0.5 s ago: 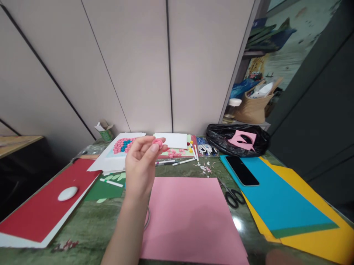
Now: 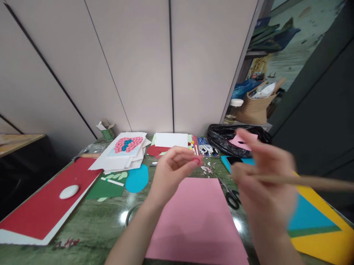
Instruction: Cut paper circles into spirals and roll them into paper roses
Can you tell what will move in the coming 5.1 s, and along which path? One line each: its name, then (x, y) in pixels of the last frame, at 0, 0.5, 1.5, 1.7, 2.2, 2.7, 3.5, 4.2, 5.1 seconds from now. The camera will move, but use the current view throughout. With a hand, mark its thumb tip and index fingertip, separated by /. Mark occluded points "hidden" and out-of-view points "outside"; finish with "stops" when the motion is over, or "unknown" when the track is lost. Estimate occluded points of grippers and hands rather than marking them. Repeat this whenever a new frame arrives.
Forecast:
small pink paper rose: (198, 160) (194, 157) (189, 184) (189, 182) (187, 182) (191, 186) stops
thin wooden stick: hidden hidden (216, 179) (222, 184) (204, 189) (200, 182) stops
left hand: (197, 162)/(192, 155) (195, 159)/(190, 156) (192, 184)/(191, 179) (191, 183)/(189, 178) (190, 183)/(188, 177) (195, 190)/(195, 182) (195, 189)/(187, 184) (193, 186)/(193, 182) (194, 187)/(193, 182)

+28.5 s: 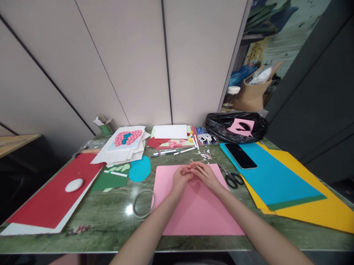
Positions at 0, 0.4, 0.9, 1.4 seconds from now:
left hand: (195, 175)/(192, 168) (194, 173)/(190, 169) (191, 168)/(191, 168) unknown
right hand: (193, 170)/(191, 166) (191, 170)/(190, 167) (191, 172)/(190, 163) (199, 163)/(198, 157)

